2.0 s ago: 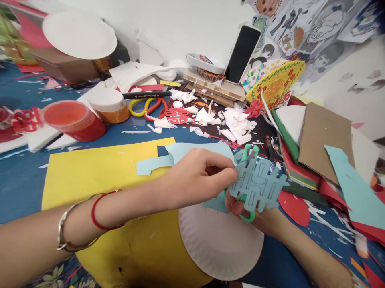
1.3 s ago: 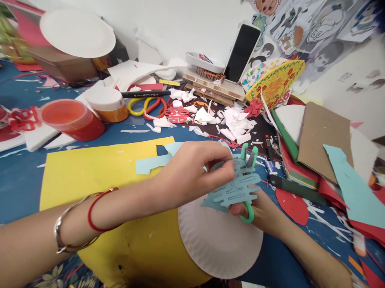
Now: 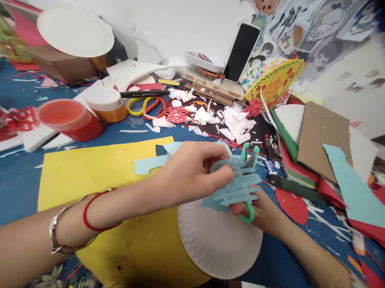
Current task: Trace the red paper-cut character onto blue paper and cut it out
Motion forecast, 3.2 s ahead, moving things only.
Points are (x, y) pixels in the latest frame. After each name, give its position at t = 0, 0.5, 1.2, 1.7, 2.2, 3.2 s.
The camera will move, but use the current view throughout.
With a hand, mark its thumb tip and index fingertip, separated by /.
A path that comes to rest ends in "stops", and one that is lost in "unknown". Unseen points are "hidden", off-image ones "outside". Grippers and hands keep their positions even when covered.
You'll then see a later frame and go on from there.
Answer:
blue paper-cut character: (236, 182) (230, 176) (223, 166) (222, 165) (222, 137) (189, 120)
green-handled scissors: (247, 188) (246, 185) (242, 183) (241, 183) (268, 154) hidden
left hand: (224, 168)/(222, 178) (222, 162)/(220, 173) (221, 153)/(218, 163) (222, 152)/(217, 163) (219, 137)/(210, 137) (199, 124)/(199, 120)
right hand: (228, 209)/(233, 215) (230, 209)/(232, 212) (230, 206)/(237, 209) (224, 205)/(237, 211) (256, 161)/(266, 151) unknown

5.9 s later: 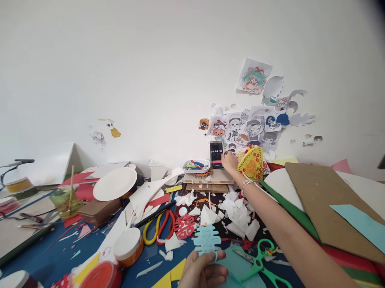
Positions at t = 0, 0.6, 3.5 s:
right hand: (222, 154)/(225, 152) (256, 277)/(249, 247) unknown

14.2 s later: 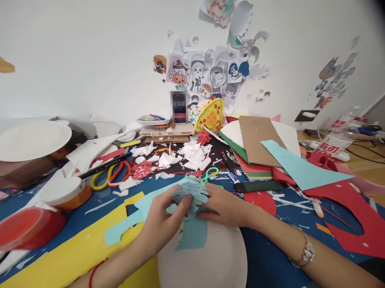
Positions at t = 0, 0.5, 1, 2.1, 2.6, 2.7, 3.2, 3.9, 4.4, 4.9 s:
blue paper-cut character: (191, 194) (225, 285) outside (211, 231) (165, 158) (204, 205) (207, 215) (210, 230) (210, 222) (212, 217)
light blue paper sheet with cut-out hole: (171, 204) (155, 212) (174, 187) (173, 159) stops
dark green utility knife: (260, 186) (260, 186) (260, 186) (248, 176) (248, 161) (248, 159) (235, 191) (224, 196) (261, 167) (251, 175)
left hand: (191, 195)/(192, 203) outside/(217, 285) outside/(214, 284) (211, 237)/(201, 267) (164, 165)/(176, 179) (200, 207)/(194, 233) (205, 222)/(202, 239) (208, 234)/(212, 230) (216, 237)/(211, 233) (226, 240)/(215, 213)
right hand: (198, 217)/(192, 211) (195, 235)/(182, 218) (213, 188)/(198, 188) (244, 180)/(234, 169) (243, 167)/(234, 148) (244, 166)/(237, 142) (219, 205)/(213, 198) (217, 208)/(208, 200) (250, 154)/(243, 151) (245, 153)/(242, 156)

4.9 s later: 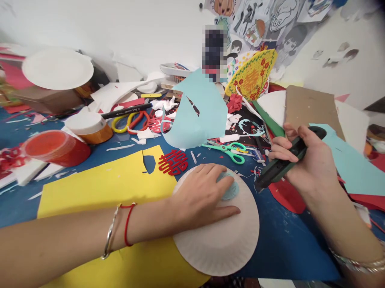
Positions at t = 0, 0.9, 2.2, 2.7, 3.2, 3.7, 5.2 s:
blue paper-cut character: (227, 187) (229, 207) (219, 206) (221, 201) (222, 208) stops
dark green utility knife: (290, 156) (293, 160) hidden (253, 159) (259, 168) (275, 174) (283, 180)
left hand: (239, 212)/(231, 184) (238, 221)/(231, 206) (234, 256)/(256, 246) (233, 241)/(252, 233) (232, 248)/(245, 231) (228, 251)/(244, 227) (220, 240)/(222, 216)
right hand: (296, 127)/(291, 129) (285, 140)/(289, 135) unknown

